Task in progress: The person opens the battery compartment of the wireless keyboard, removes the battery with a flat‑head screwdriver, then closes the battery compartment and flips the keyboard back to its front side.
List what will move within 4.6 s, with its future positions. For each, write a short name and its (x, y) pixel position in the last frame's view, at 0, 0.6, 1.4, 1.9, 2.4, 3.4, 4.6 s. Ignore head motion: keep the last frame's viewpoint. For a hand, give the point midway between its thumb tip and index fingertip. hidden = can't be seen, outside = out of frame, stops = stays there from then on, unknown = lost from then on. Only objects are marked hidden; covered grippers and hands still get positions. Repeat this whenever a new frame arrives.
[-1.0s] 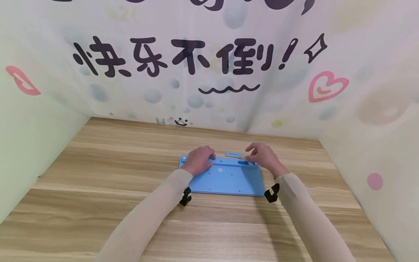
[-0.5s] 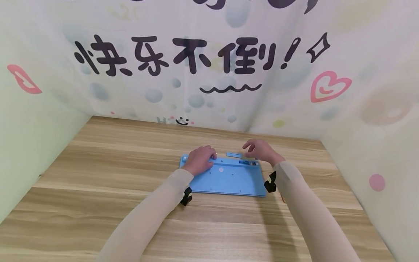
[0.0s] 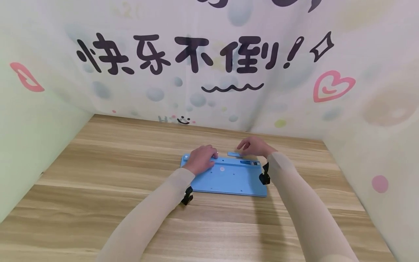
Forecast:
small blue battery cover: (235, 154) (234, 154) (233, 154) (234, 154) (234, 153) (241, 154) (248, 160)
right hand: (238, 151) (233, 153) (233, 153) (233, 153) (234, 153) (240, 154) (247, 161)

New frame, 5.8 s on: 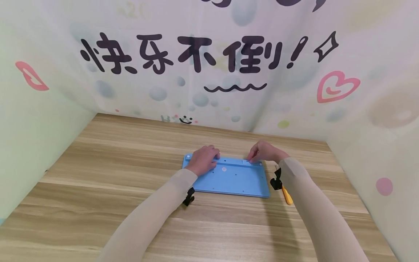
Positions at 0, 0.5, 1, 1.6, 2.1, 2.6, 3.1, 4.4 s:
left hand: (217, 161) (218, 160) (217, 160) (217, 160) (217, 160) (217, 160) (217, 161) (198, 160)
right hand: (249, 161) (248, 161) (248, 161) (249, 160) (248, 160) (248, 160) (249, 161) (257, 166)

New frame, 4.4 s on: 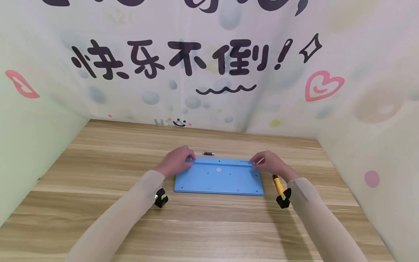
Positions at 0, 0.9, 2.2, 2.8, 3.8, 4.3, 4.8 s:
blue wireless keyboard: (219, 176) (219, 176) (219, 175) (218, 175) (218, 173) (219, 170) (221, 167)
left hand: (193, 162) (181, 170) (182, 170) (181, 169) (181, 167) (183, 165) (185, 160)
right hand: (251, 165) (255, 177) (251, 175) (251, 175) (252, 172) (253, 169) (254, 166)

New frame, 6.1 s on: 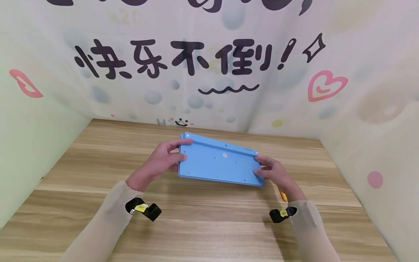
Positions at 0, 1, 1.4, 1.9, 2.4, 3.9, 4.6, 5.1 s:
blue wireless keyboard: (223, 160) (220, 153) (219, 152) (218, 152) (218, 146) (224, 136) (229, 142) (232, 140)
left hand: (189, 148) (192, 139) (193, 138) (192, 137) (196, 129) (206, 104) (212, 105) (217, 118)
right hand: (253, 165) (239, 165) (228, 169) (220, 171) (224, 166) (232, 156) (240, 152) (246, 147)

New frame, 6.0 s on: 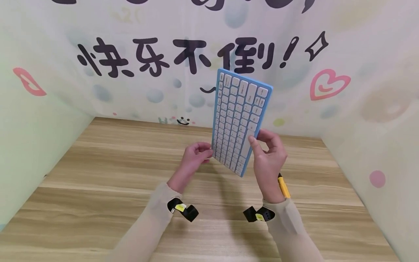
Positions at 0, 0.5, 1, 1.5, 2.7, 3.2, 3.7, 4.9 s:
blue wireless keyboard: (238, 124) (243, 117) (247, 115) (247, 119) (241, 141) (228, 152) (224, 161) hidden
left hand: (212, 149) (218, 156) (216, 155) (214, 158) (195, 157) (185, 154) (183, 157) unknown
right hand: (253, 133) (258, 129) (261, 128) (259, 129) (283, 124) (272, 137) (263, 153) unknown

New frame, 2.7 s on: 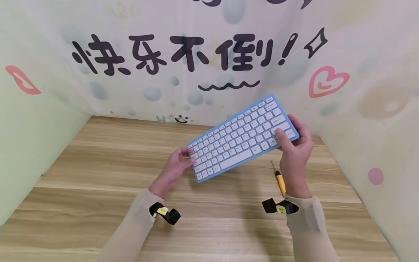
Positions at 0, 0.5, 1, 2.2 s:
blue wireless keyboard: (240, 139) (227, 150) (223, 160) hidden
left hand: (194, 156) (183, 152) (181, 155) unknown
right hand: (282, 122) (271, 135) (261, 151) unknown

